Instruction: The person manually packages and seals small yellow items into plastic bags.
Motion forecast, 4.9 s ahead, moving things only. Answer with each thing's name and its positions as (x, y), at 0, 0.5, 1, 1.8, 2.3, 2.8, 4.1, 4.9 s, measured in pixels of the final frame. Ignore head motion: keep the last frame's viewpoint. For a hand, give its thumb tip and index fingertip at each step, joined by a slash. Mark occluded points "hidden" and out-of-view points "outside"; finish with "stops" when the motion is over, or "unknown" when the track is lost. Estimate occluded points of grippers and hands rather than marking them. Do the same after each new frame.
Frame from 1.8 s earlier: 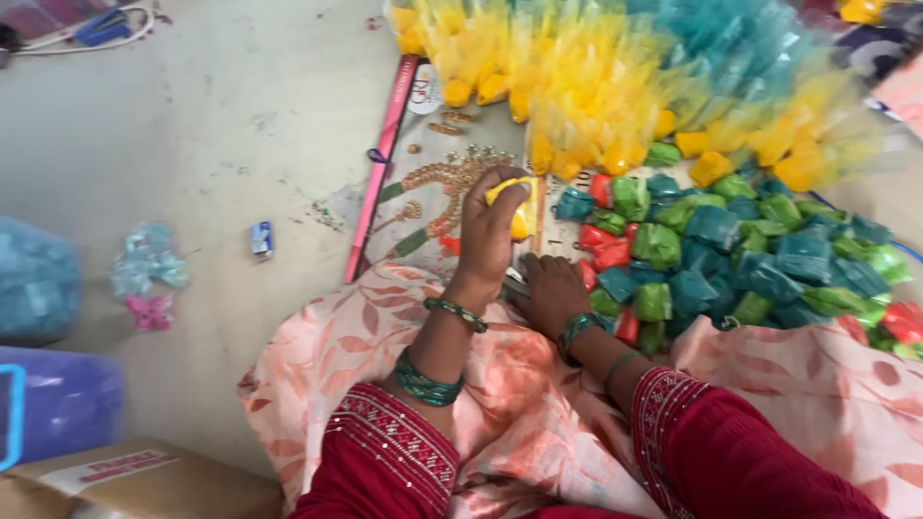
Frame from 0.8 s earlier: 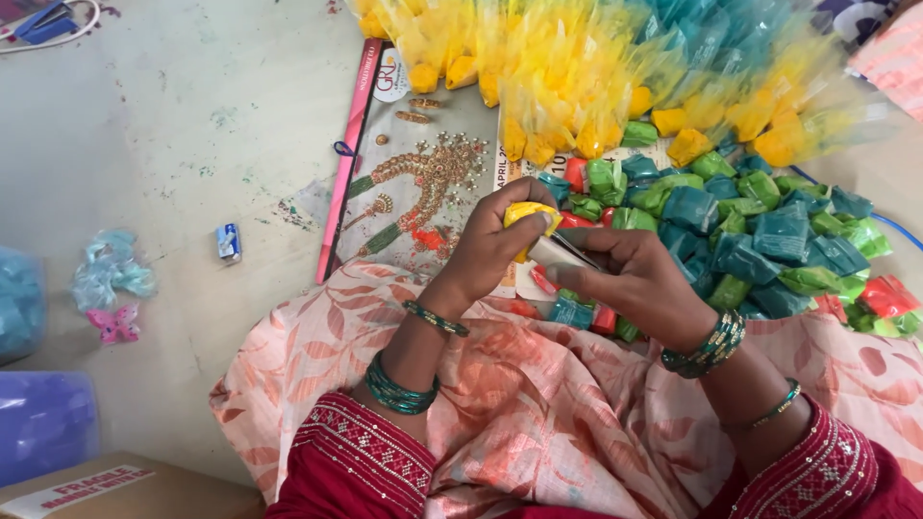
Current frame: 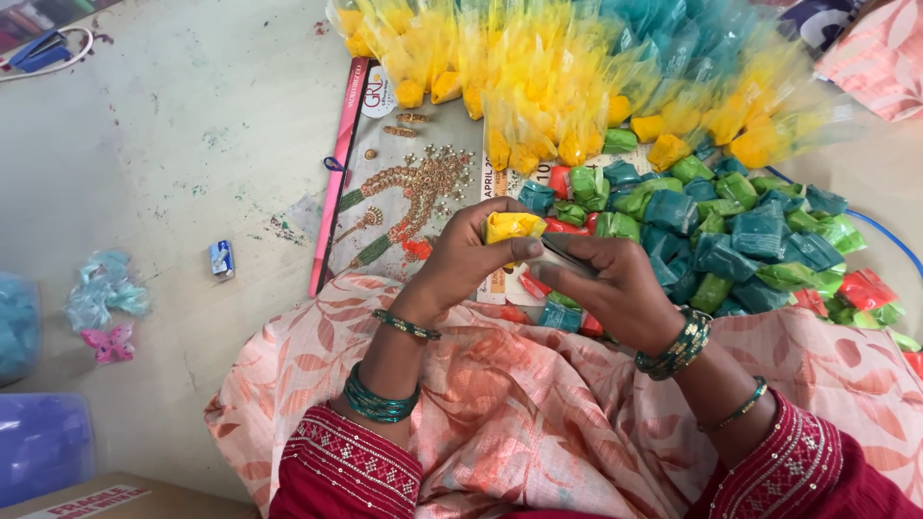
yellow powder packet: (513, 228) (510, 223) (477, 210) (807, 281) hidden hidden (817, 306) (817, 306)
metal stapler: (562, 259) (534, 257) (500, 293) (506, 311) stops
yellow powder packet: hidden hidden hidden hidden (749, 115) (626, 152) (539, 215) (531, 222)
left hand: (534, 244)/(532, 227) (499, 208)/(511, 211) (450, 193)/(467, 190) (478, 214)/(487, 216) (478, 218)/(484, 218) (510, 215)/(504, 202) (525, 222)/(542, 227) (517, 220)/(534, 232)
right hand: (540, 273)/(535, 242) (525, 270)/(531, 235) (490, 310)/(514, 282) (814, 257)/(842, 260) (679, 160)/(700, 126) (666, 130)/(675, 130) (648, 165)/(653, 162) (546, 264)/(550, 247)

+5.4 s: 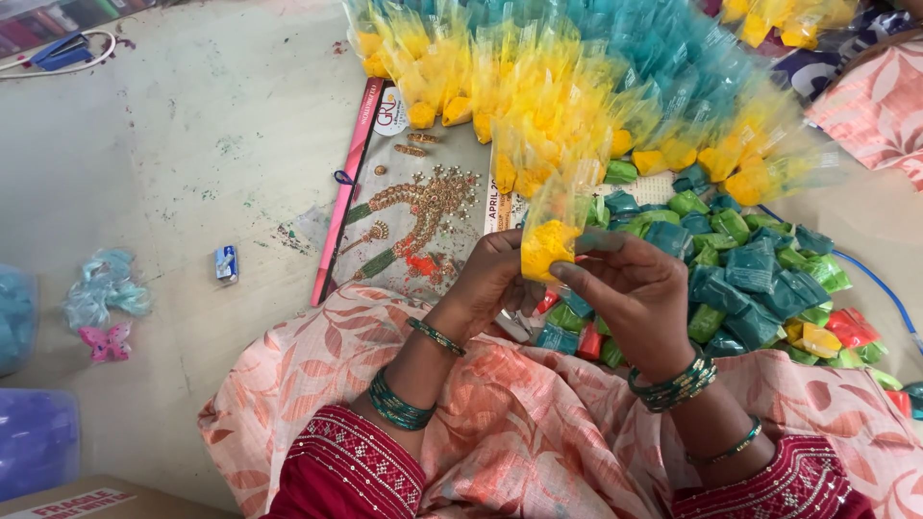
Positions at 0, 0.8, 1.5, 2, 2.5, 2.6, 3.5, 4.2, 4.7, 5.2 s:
yellow powder packet: (548, 247) (586, 254) (579, 263) (573, 261) (567, 269) (562, 272) (547, 275) (552, 276) (557, 274) (575, 258)
left hand: (539, 252)/(553, 258) (557, 255)/(560, 246) (574, 256)/(562, 251) (564, 250)/(564, 240) (563, 255)/(552, 252) (560, 253)/(549, 251) (547, 242)/(544, 238) (558, 254)/(555, 241) stops
right hand: (570, 274)/(575, 250) (610, 231)/(620, 223) (600, 230)/(603, 234) (597, 235)/(599, 240) (598, 239)/(599, 232) (593, 240)/(592, 231) (572, 255)/(575, 252) (586, 250)/(587, 241) (587, 250)/(591, 244) (604, 239)/(607, 226)

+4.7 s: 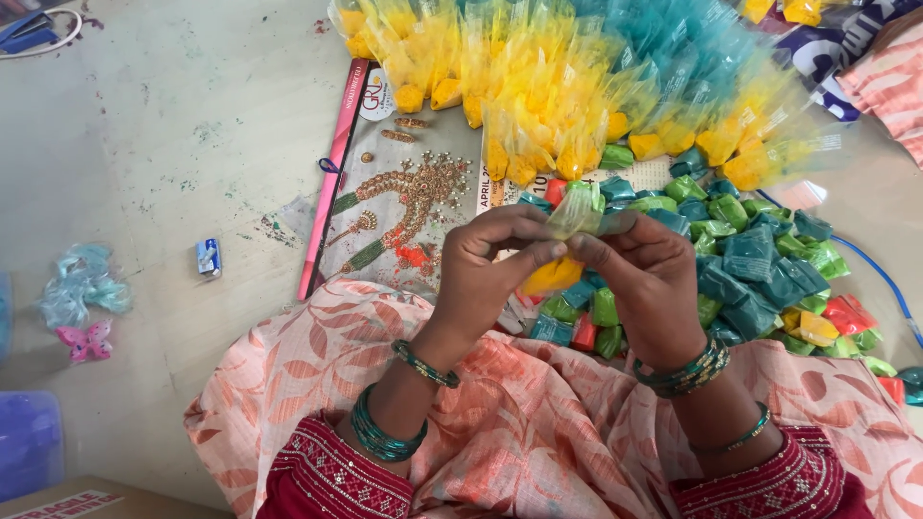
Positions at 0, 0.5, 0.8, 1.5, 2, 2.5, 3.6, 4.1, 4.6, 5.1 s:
yellow powder packet: (554, 271) (572, 254) (567, 258) (552, 277) (547, 272) (555, 277) (558, 250) (552, 273) (552, 286) (540, 292)
left hand: (557, 252)/(551, 239) (556, 252)/(551, 243) (555, 248)/(546, 241) (548, 242)/(539, 233) (548, 241)/(545, 227) (552, 251)/(550, 237) (549, 244)/(542, 225) (540, 239)/(543, 221) (558, 256)/(563, 234) (540, 238)/(543, 224)
right hand: (586, 245)/(589, 239) (604, 234)/(607, 220) (596, 241)/(599, 232) (591, 246)/(593, 235) (582, 247)/(584, 237) (591, 236)/(596, 198) (623, 216)/(609, 204) (587, 235)/(580, 215) (582, 233)/(574, 226) (571, 245)/(565, 231)

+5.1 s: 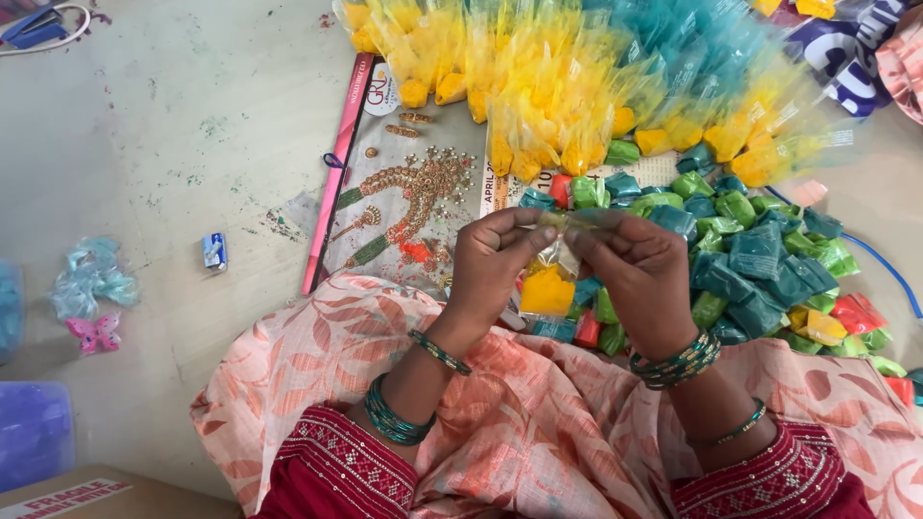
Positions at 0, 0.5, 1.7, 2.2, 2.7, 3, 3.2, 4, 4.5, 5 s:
yellow powder packet: (548, 287) (549, 289) (517, 242) (534, 239) (535, 238) (532, 239) (532, 242) (535, 235) stops
left hand: (548, 233)/(552, 219) (533, 229)/(544, 232) (482, 204)/(483, 183) (485, 210)/(483, 197) (489, 210)/(492, 198) (485, 205)/(490, 197) (480, 207)/(489, 198) (483, 205)/(490, 199) (487, 192)/(495, 186) (483, 202)/(492, 196)
right hand: (579, 239)/(574, 226) (584, 243)/(566, 237) (535, 237)/(535, 231) (546, 230)/(554, 227) (548, 232)/(556, 228) (549, 231)/(558, 229) (549, 229)/(558, 228) stops

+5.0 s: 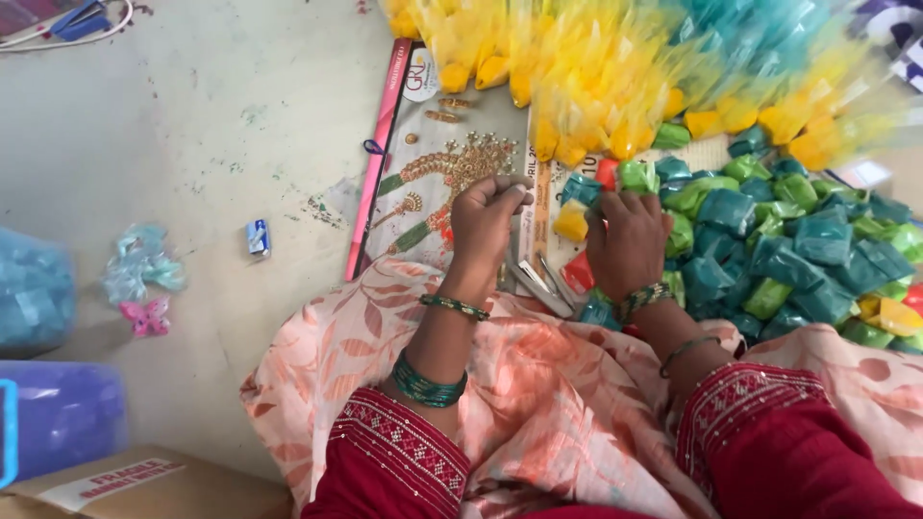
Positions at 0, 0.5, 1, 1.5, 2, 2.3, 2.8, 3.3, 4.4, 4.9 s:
yellow powder packet: (571, 221) (577, 220) (571, 225) (568, 258) (599, 263) (600, 269) (573, 250) (579, 244) (571, 240) (568, 243)
left hand: (519, 190)/(528, 184) (530, 187)/(540, 182) (530, 193)/(537, 187) (581, 235)/(598, 175) (594, 210)/(601, 201) (594, 211)/(600, 202) (564, 191)/(564, 191) (558, 191)/(566, 178) (564, 200)/(563, 170) (553, 200)/(561, 187)
right hand: (593, 217)/(601, 211) (593, 221)/(600, 219) (595, 226)/(597, 220) (599, 231)/(603, 220) (621, 223)/(619, 214) (627, 220)/(626, 205) (592, 212)/(584, 182) (603, 193)/(589, 181) (590, 199)/(581, 191) (594, 204)/(586, 198)

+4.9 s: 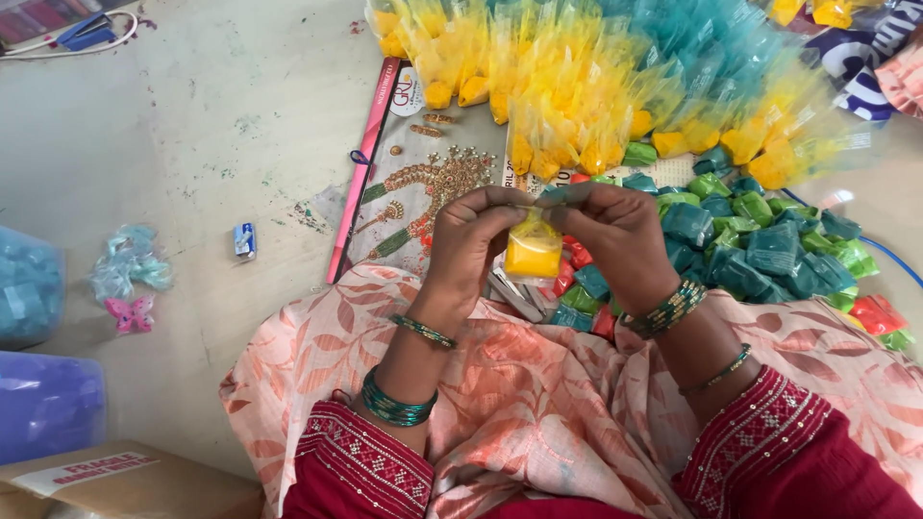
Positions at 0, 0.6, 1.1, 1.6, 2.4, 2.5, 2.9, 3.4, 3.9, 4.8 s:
yellow powder packet: (534, 252) (522, 253) (537, 237) (542, 236) (561, 226) (558, 229) (565, 223) (542, 234) (527, 236) (532, 241)
left hand: (518, 211)/(526, 198) (522, 210)/(514, 187) (546, 221)/(545, 202) (538, 206)/(549, 209) (557, 219)/(545, 217) (554, 214)/(537, 222) (561, 228)/(536, 225) (530, 202)/(523, 189) (516, 200)/(519, 195) (507, 210)/(518, 208)
right hand: (558, 215)/(551, 209) (555, 225)/(542, 208) (559, 204)/(551, 199) (556, 203)/(556, 195) (573, 186)/(573, 181) (567, 190)/(569, 183) (576, 181)/(575, 178) (557, 196)/(554, 190) (546, 209)/(542, 190) (559, 226)/(544, 210)

